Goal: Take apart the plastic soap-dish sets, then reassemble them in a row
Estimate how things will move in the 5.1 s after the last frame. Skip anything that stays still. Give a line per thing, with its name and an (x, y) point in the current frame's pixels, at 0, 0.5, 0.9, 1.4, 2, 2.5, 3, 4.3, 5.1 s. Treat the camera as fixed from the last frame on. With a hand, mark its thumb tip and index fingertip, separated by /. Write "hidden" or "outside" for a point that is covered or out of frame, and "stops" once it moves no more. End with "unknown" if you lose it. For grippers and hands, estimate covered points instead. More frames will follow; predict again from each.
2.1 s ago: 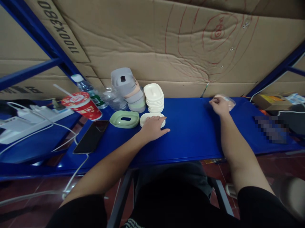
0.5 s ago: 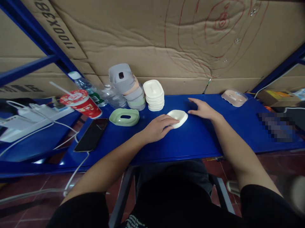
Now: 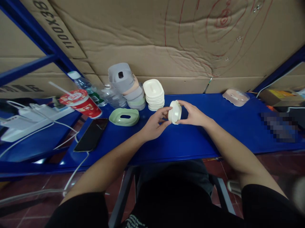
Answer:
cream soap dish base: (175, 112) (176, 117) (171, 124) (170, 124) (172, 126) (172, 126) (173, 123) (172, 121) (172, 120)
green slotted soap tray: (124, 117) (124, 117) (116, 115) (124, 114) (163, 108) (174, 114) (173, 121) stops
left hand: (171, 122)/(172, 109) (161, 119)/(167, 116) (147, 116)/(141, 114) (140, 118)/(138, 113) (155, 111)/(153, 99) (161, 110)/(163, 108) (162, 119)/(162, 118) (137, 96)/(137, 96) (108, 96)/(101, 91)
right hand: (177, 124)/(174, 101) (182, 119)/(179, 116) (178, 135)/(174, 122) (178, 129)/(175, 119) (176, 128)/(174, 97) (181, 126)/(183, 113) (181, 133)/(184, 119) (181, 128)/(177, 111) (181, 127)/(177, 112)

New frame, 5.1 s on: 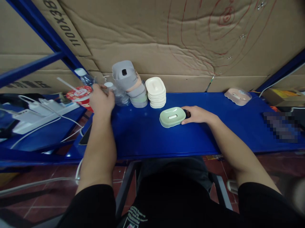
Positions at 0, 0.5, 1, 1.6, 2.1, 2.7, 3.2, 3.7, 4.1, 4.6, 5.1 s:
green slotted soap tray: (173, 117) (172, 117) (173, 117) (173, 117) (173, 117) (173, 116) (192, 102) (220, 96) (227, 96) (232, 97) (232, 97)
clear plastic lid: (106, 85) (88, 60) (171, 92) (175, 104) (173, 112) (173, 113) (193, 100) (220, 94) (227, 94) (233, 95) (233, 95)
left hand: (111, 93)/(105, 88) (98, 82)/(94, 80) (157, 105)/(156, 107) (164, 105)/(163, 114) (165, 112)/(158, 122) (163, 111)/(158, 122) (168, 116)/(162, 120) (168, 122)/(163, 119) (167, 123)/(164, 119) (158, 105)/(154, 93) (154, 103)/(153, 98)
right hand: (181, 125)/(178, 110) (182, 125)/(178, 110) (182, 110)/(180, 93) (186, 98)/(189, 109) (180, 106)/(187, 115) (178, 112)/(183, 109) (195, 109)/(193, 100) (221, 100)/(224, 93) (227, 98)/(231, 92) unknown

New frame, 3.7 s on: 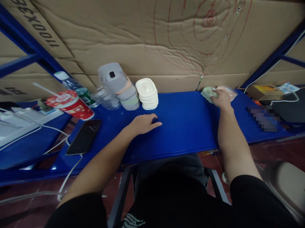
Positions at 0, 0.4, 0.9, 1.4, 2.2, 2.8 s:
green slotted soap tray: (210, 94) (216, 93) (220, 94) stops
clear plastic lid: (210, 92) (216, 92) (221, 92) stops
cream soap dish base: (146, 87) (146, 87) (145, 87) (150, 89) (166, 118) (166, 118)
left hand: (161, 123)/(157, 120) (161, 124)/(157, 120) (151, 107)/(145, 95) (147, 105)/(145, 100) (147, 110)/(149, 101) (117, 90)/(114, 88)
right hand: (210, 97)/(213, 91) (216, 96)/(219, 89) unknown

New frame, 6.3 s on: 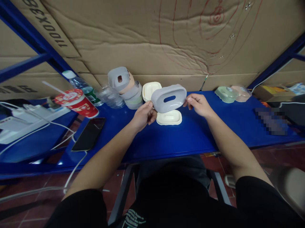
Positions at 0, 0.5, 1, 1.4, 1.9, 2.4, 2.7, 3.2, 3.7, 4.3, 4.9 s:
gray slotted soap tray: (169, 99) (169, 109) (169, 116) (170, 117) (170, 117) (170, 117) (170, 117) (170, 117) (170, 117) (170, 117) (175, 111)
clear plastic lid: hidden hidden hidden hidden (103, 92) (96, 87) (78, 69) (144, 77) (171, 107) (170, 113) (175, 109)
left hand: (155, 101)/(155, 108) (155, 102)/(156, 112) (157, 113)/(154, 121) (141, 98)/(138, 104) (107, 94)/(105, 96) (101, 88)/(96, 89) (85, 81)/(78, 85) (139, 101)/(129, 99) (160, 108)/(157, 117) (160, 111)/(155, 123) (164, 114)/(158, 122)
right hand: (186, 98)/(185, 104) (178, 107)/(185, 113) (175, 111)/(184, 117) (175, 113)/(185, 117) (175, 112)/(185, 117) (175, 113)/(185, 117) (175, 112)/(185, 117) (178, 105)/(178, 95) (179, 107)/(186, 115) (176, 108)/(186, 120) (179, 117)/(175, 107)

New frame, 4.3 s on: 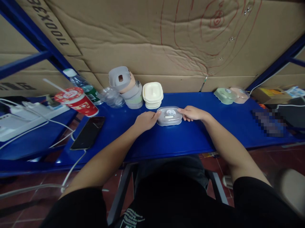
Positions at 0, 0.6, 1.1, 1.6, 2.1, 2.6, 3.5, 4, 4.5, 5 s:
gray slotted soap tray: (169, 117) (174, 112) (208, 95) (214, 95) (217, 96) stops
clear plastic lid: (169, 113) (175, 109) (208, 93) (214, 93) (217, 94) stops
cream soap dish base: (152, 91) (152, 91) (152, 91) (152, 91) (154, 93) (169, 120) stops
gray slotted soap tray: (120, 78) (120, 78) (120, 78) (120, 78) (120, 78) (120, 78) (118, 77) (148, 84) (169, 110) (169, 118)
left hand: (160, 111)/(154, 123) (164, 114)/(158, 122) (164, 120)/(159, 120) (162, 115)/(159, 109) (156, 109)/(153, 100) (164, 122)/(159, 122) (120, 90)/(115, 88) (146, 104)/(139, 103) (159, 112)/(157, 103) (160, 117)/(158, 119)
right hand: (175, 109)/(185, 120) (179, 117)/(175, 107) (202, 98)/(208, 94) (207, 98)/(214, 94) (191, 99)/(195, 92) (182, 110)/(182, 102) (182, 111)/(181, 104) (181, 104)/(182, 90) (176, 108)/(183, 115) (173, 116)/(185, 123)

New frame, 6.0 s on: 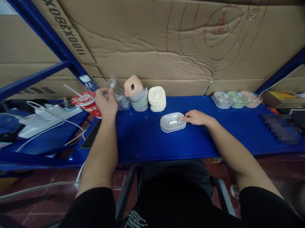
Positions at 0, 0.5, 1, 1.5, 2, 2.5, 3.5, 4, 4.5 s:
cream soap dish base: (173, 122) (173, 122) (173, 122) (173, 122) (173, 122) (179, 117) hidden hidden hidden
gray slotted soap tray: (173, 122) (173, 122) (173, 122) (173, 122) (173, 122) (179, 116) (208, 101) stops
clear plastic lid: (137, 96) (162, 94) (173, 115) (173, 118) (173, 119) (179, 113) (209, 98) stops
cream soap dish base: (157, 94) (157, 94) (157, 94) (157, 94) (157, 94) (157, 94) (155, 95) (161, 94) (171, 122)
right hand: (178, 118)/(189, 123) (182, 110)/(182, 107) (181, 108)/(187, 118) (179, 114)/(189, 122) (180, 119)/(190, 122) (186, 124)/(179, 114) (189, 107)/(190, 98) (185, 111)/(184, 102) (185, 115)/(183, 108)

